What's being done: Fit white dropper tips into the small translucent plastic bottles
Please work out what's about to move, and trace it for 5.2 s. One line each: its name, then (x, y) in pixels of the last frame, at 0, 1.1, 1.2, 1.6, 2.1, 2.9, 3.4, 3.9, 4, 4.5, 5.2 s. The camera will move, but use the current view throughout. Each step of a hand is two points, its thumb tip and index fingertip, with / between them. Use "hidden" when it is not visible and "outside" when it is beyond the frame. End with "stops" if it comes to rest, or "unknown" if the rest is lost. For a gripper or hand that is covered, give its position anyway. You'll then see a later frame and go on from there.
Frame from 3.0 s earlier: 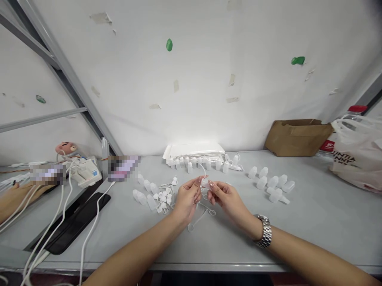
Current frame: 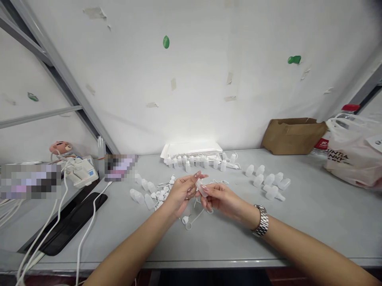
small translucent plastic bottle: (202, 189) (204, 184) (204, 182) (205, 175) (201, 178) (204, 185) (206, 187) (204, 181) (204, 182) (196, 189) (202, 187)
white dropper tip: hidden hidden hidden hidden (186, 166) hidden hidden hidden hidden (190, 183) (195, 181)
left hand: (199, 172)/(206, 176) (197, 175)/(202, 175) (198, 176)/(203, 176) (185, 167)/(192, 166) (185, 170)/(186, 160) (197, 176)/(204, 175) (200, 177)/(208, 178) (187, 169)/(190, 164) (184, 168)/(188, 162) (190, 172)/(191, 163) (195, 174)/(194, 169)
right hand: (203, 186)/(202, 200) (202, 185)/(204, 188) (204, 185)/(205, 193) (211, 177)/(209, 187) (207, 181)/(205, 190) (205, 190)/(206, 191) (205, 191)/(207, 195) (210, 179)/(207, 195) (211, 179)/(207, 198) (199, 191)/(202, 202) (203, 191)/(206, 195)

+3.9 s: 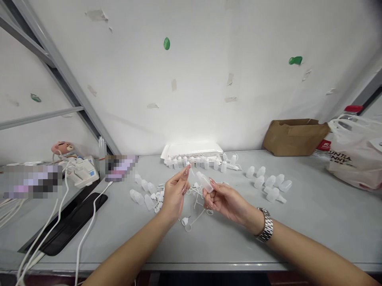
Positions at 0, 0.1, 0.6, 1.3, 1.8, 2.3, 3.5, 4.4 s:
small translucent plastic bottle: (204, 182) (204, 183) (196, 190) (201, 188) (206, 184) (202, 183) (205, 186) (214, 180)
white dropper tip: hidden hidden (189, 184) (195, 182) (198, 182) (197, 181) (199, 183) (204, 177)
left hand: (187, 170)/(190, 165) (184, 169)/(188, 163) (189, 173)/(191, 164) (194, 175)/(194, 170) (199, 180)/(196, 172) (196, 178)/(193, 171) (197, 176)/(196, 172) (197, 176)/(198, 173)
right hand: (210, 181)/(206, 197) (210, 181)/(207, 199) (198, 192)/(201, 204) (203, 193)/(206, 196) (208, 179)/(208, 187) (206, 181)/(206, 191) (208, 181)/(207, 195) (213, 182)/(211, 179)

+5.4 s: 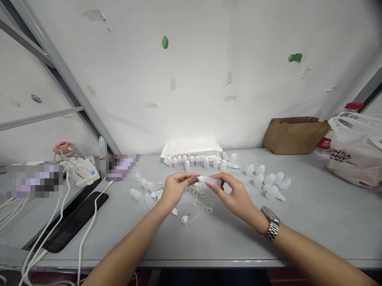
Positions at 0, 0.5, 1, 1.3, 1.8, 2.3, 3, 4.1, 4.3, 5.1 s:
small translucent plastic bottle: (211, 181) (210, 182) (211, 183) (221, 165) (201, 163) (194, 165) stops
small translucent plastic bottle: (279, 195) (279, 195) (279, 195) (279, 195) (279, 195) (279, 195) (279, 195) (279, 195) (279, 193) (278, 183)
white dropper tip: (202, 179) (201, 181) (200, 181) (213, 163) (198, 156) (193, 159) stops
left hand: (196, 177)/(198, 175) (197, 182)/(199, 179) (195, 181)/(199, 179) (190, 179)/(192, 170) (196, 186)/(193, 182) (196, 185)/(193, 182) (197, 186)/(194, 180) (194, 191)/(201, 191) (194, 191)/(200, 189) (200, 189)/(199, 184)
right hand: (210, 184)/(209, 182) (209, 184)/(208, 182) (209, 184)/(207, 186) (221, 166)/(219, 166) (199, 160)/(201, 167) (196, 166)/(201, 171) (195, 169)/(198, 171) (283, 193)/(280, 190) (277, 195)/(276, 189) (280, 192)/(283, 188)

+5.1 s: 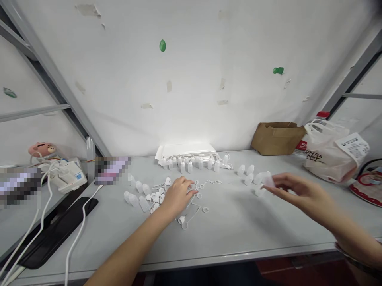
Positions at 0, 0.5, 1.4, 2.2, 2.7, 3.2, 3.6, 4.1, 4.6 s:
small translucent plastic bottle: (268, 180) (209, 170) (200, 182) (201, 182) (200, 183) (200, 184) (200, 182) (199, 183) (199, 178)
left hand: (196, 189)/(195, 185) (194, 190)/(196, 190) (193, 177)/(193, 178) (194, 177)/(196, 177) (194, 177)/(197, 174) (193, 177)/(195, 175) (194, 177)/(201, 179) (193, 176)/(196, 174) (192, 172)/(199, 177)
right hand: (269, 188)/(271, 185) (208, 176)/(210, 175) (201, 184)/(197, 181) (202, 189)/(200, 182) (202, 190)/(200, 182) (201, 194)/(200, 185) (203, 184)/(203, 190) (197, 187)/(201, 188) (203, 181)/(204, 191)

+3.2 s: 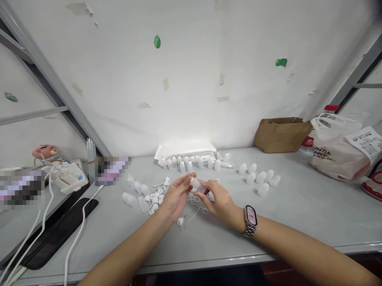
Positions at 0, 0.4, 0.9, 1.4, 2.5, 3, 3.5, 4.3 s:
small translucent plastic bottle: (198, 185) (197, 183) (197, 184) (195, 179) (199, 173) (199, 179) stops
white dropper tip: hidden hidden hidden hidden (188, 187) (190, 177) stops
left hand: (190, 177)/(193, 175) (192, 177)/(199, 179) (191, 176)/(195, 173) (189, 172)/(197, 177) (189, 187)/(192, 186) (192, 178)/(190, 176) (188, 174)/(191, 172) (189, 175)/(190, 173)
right hand: (199, 195)/(198, 186) (200, 184)/(201, 191) (195, 187)/(199, 188) (201, 181)/(202, 191) (205, 176)/(202, 178) (204, 176)/(201, 178) (204, 181)/(200, 178) (201, 179)/(201, 185)

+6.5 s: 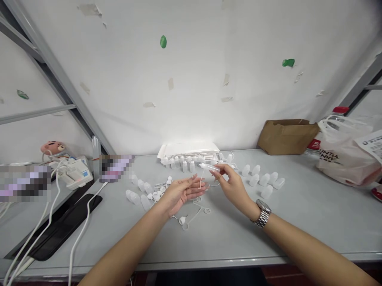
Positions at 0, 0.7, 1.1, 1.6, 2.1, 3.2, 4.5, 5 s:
small translucent plastic bottle: (210, 168) (207, 177) (207, 177) (207, 177) (208, 181) (201, 166) stops
small translucent plastic bottle: (267, 192) (267, 192) (267, 192) (267, 192) (267, 192) (267, 192) (268, 193) (227, 178)
white dropper tip: (202, 165) (198, 177) (199, 177) (198, 177) (200, 181) (200, 161) stops
left hand: (196, 175)/(203, 180) (190, 175)/(192, 173) (192, 176)/(195, 175) (192, 175)/(195, 175) (195, 178)/(196, 178) (189, 178)/(191, 175) (197, 197)/(198, 197) (203, 196)/(201, 189)
right hand: (213, 171)/(213, 167) (215, 179)/(209, 174) (215, 179)/(210, 174) (214, 179)/(210, 175) (213, 182)/(208, 178) (200, 170)/(203, 169) (263, 189)/(273, 188) (224, 179)/(228, 176)

